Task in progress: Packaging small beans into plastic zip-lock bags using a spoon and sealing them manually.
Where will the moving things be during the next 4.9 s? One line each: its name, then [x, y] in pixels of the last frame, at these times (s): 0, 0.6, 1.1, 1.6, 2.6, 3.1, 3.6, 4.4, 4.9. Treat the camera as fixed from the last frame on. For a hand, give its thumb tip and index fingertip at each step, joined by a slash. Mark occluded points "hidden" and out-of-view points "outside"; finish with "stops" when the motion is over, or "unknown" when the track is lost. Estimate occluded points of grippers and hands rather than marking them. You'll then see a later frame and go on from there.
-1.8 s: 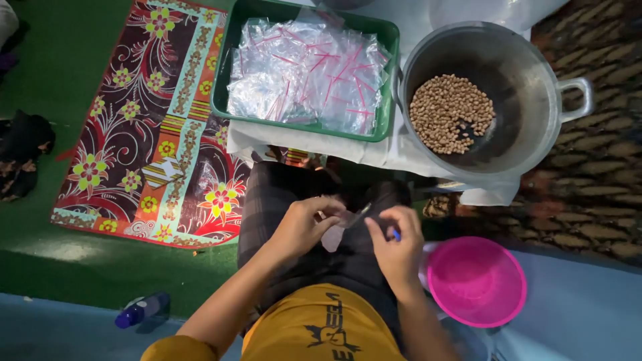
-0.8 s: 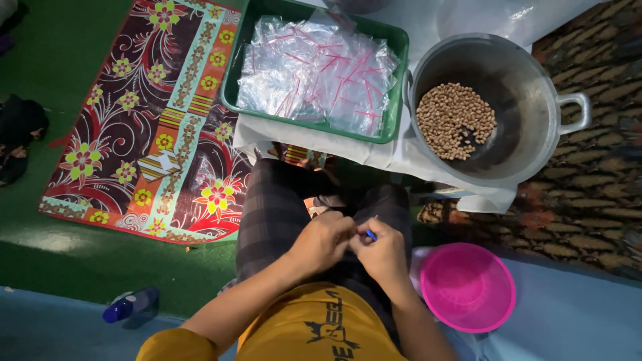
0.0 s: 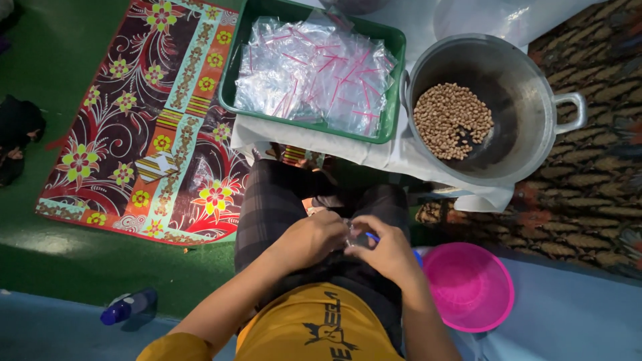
blue plastic ladle: [386, 245] [387, 236] [456, 209] [477, 159] [499, 154] [498, 153] [498, 159] [377, 198] [411, 204]
small clear zip-lock bag: [354, 235] [347, 229] [342, 226] [340, 229] [343, 229] [339, 228] [334, 215] [337, 178] [346, 175]
left hand: [342, 240]/[341, 237] [345, 236]/[341, 235] [333, 234]/[337, 229] [336, 236]/[337, 233] [336, 240]/[338, 234] [333, 240]/[333, 234] [330, 226]/[331, 222] [334, 181]/[321, 173] [337, 178]/[330, 173]
right hand: [350, 253]/[353, 224] [361, 232]/[364, 232] [518, 227]/[493, 219] [495, 178]/[488, 166] [521, 188]/[516, 176] [518, 189]/[517, 177] [531, 198]/[527, 185] [399, 237]/[398, 221] [446, 276]/[436, 241]

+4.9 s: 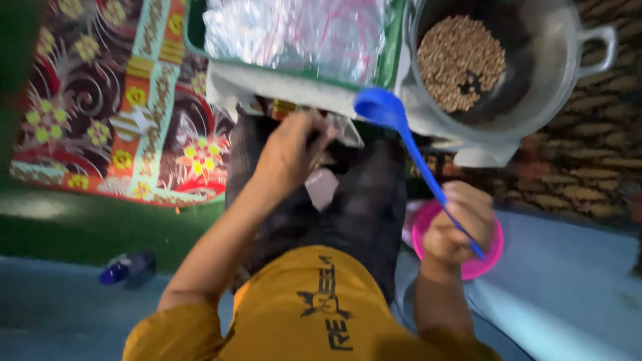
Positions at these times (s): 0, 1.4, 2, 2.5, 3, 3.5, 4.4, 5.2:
blue plastic ladle: [418, 162] [393, 184] [386, 189] [376, 204] [365, 199] [393, 212] hidden [406, 212]
small clear zip-lock bag: [343, 130] [349, 184] [345, 190] [343, 204] [338, 206] [372, 167] hidden hidden
left hand: [333, 133]/[324, 128] [346, 187]/[352, 172] [341, 192]/[345, 187] [334, 201]/[339, 197] [326, 207]/[328, 201] [298, 176]/[286, 156] [294, 167]/[287, 160] [297, 58]/[287, 24]
right hand: [454, 242]/[444, 202] [365, 188]/[366, 181] [356, 191]/[358, 184] [352, 204]/[350, 201] [344, 208]/[343, 198] [388, 170]/[388, 160] unknown

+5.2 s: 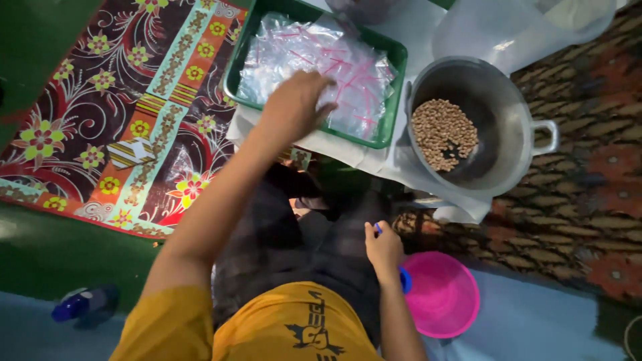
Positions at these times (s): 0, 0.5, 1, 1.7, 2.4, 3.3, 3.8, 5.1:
blue plastic ladle: [392, 258] [393, 255] [394, 256] [382, 246] [373, 229] [365, 232] [378, 248] [380, 253]
small clear zip-lock bag: hidden hidden [322, 79] [353, 216] [343, 225] [338, 230] [339, 227] [333, 241]
left hand: [330, 114]/[327, 90] [310, 92]/[306, 90] [331, 85]/[314, 85] [349, 219]/[349, 212] [344, 224]/[346, 220] [332, 227]/[331, 227] [334, 236]/[337, 233] [324, 250]/[318, 247]
right hand: [368, 225]/[375, 236] [370, 222]/[375, 233] [371, 222]/[376, 235] [354, 228]/[358, 212] [344, 229]/[347, 221] [341, 230]/[345, 232] [344, 237]/[350, 243] [342, 244]/[351, 249]

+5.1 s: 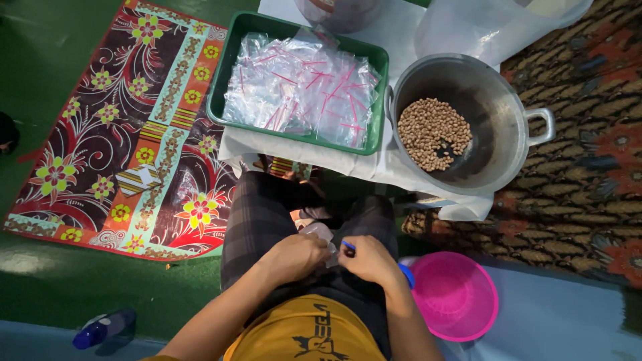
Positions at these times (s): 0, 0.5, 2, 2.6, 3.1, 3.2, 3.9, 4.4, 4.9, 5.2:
blue plastic ladle: [379, 261] [379, 262] [377, 260] [377, 259] [386, 253] [390, 229] [459, 155] [470, 153] [471, 163] [427, 184]
small clear zip-lock bag: [331, 253] [333, 254] [331, 252] [331, 251] [321, 246] [320, 244] [318, 253] [321, 244] [325, 224] [328, 190]
right hand: [340, 255]/[350, 259] [339, 254]/[349, 260] [338, 256]/[346, 261] [337, 255]/[345, 259] [390, 226]/[374, 227] [423, 226]/[401, 226] [478, 176]/[474, 166] [493, 183]/[489, 173] [507, 196]/[500, 183] [477, 218]/[468, 205]

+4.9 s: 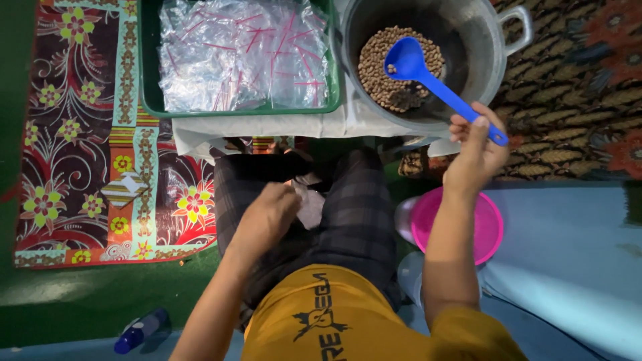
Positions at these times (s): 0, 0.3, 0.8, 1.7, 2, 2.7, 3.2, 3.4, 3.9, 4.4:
blue plastic ladle: [441, 90] [393, 129] [325, 166] [351, 214] [358, 223] [356, 258] [378, 244] [381, 243] [385, 240] [391, 218]
small clear zip-lock bag: [300, 195] [287, 161] [285, 146] [321, 223] [319, 233] [317, 267] [306, 230] [283, 213] outside hidden
left hand: [299, 206]/[298, 204] [295, 163]/[290, 150] [288, 157]/[271, 143] [321, 222]/[315, 219] [314, 238]/[320, 230] [315, 265]/[317, 260] [299, 231]/[305, 225] [277, 216]/[285, 207] outside [288, 53]/[280, 22]
right hand: [485, 119]/[477, 106] [452, 155]/[442, 141] [357, 208]/[349, 195] [326, 221]/[328, 207] [328, 228]/[330, 225] [333, 259]/[332, 257] [334, 240]/[340, 234] [334, 244]/[340, 234] [343, 226]/[342, 223] [355, 203]/[352, 203]

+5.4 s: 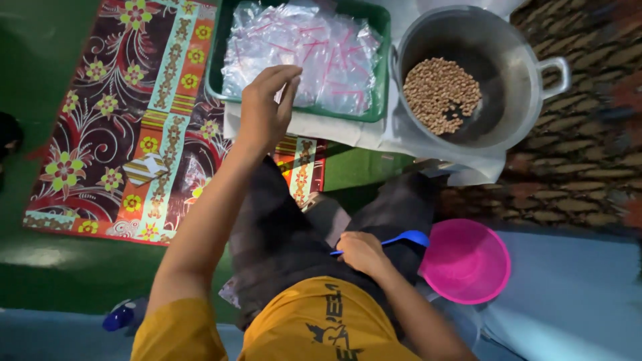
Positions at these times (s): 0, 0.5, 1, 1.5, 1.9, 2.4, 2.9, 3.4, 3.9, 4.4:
blue plastic ladle: [386, 242] [378, 247] [377, 249] [393, 235] [388, 234] [377, 244] [394, 240] [406, 244] [413, 246] [433, 229]
left hand: [296, 82]/[301, 71] [293, 205]/[301, 212] [313, 238]/[313, 241] [325, 252]/[318, 244] [315, 254]/[319, 249] [313, 273]/[322, 267] [326, 269]/[324, 263] [324, 261]/[324, 259] [314, 271]/[315, 266] [314, 262]/[317, 258]
right hand: [342, 257]/[345, 253] [332, 270]/[333, 260] [335, 248]/[332, 238] [347, 237]/[346, 235] [340, 261]/[344, 254] [336, 272]/[336, 267] [336, 263]/[339, 264] [339, 256]/[348, 261] [355, 245]/[366, 248] [384, 213]/[388, 214]

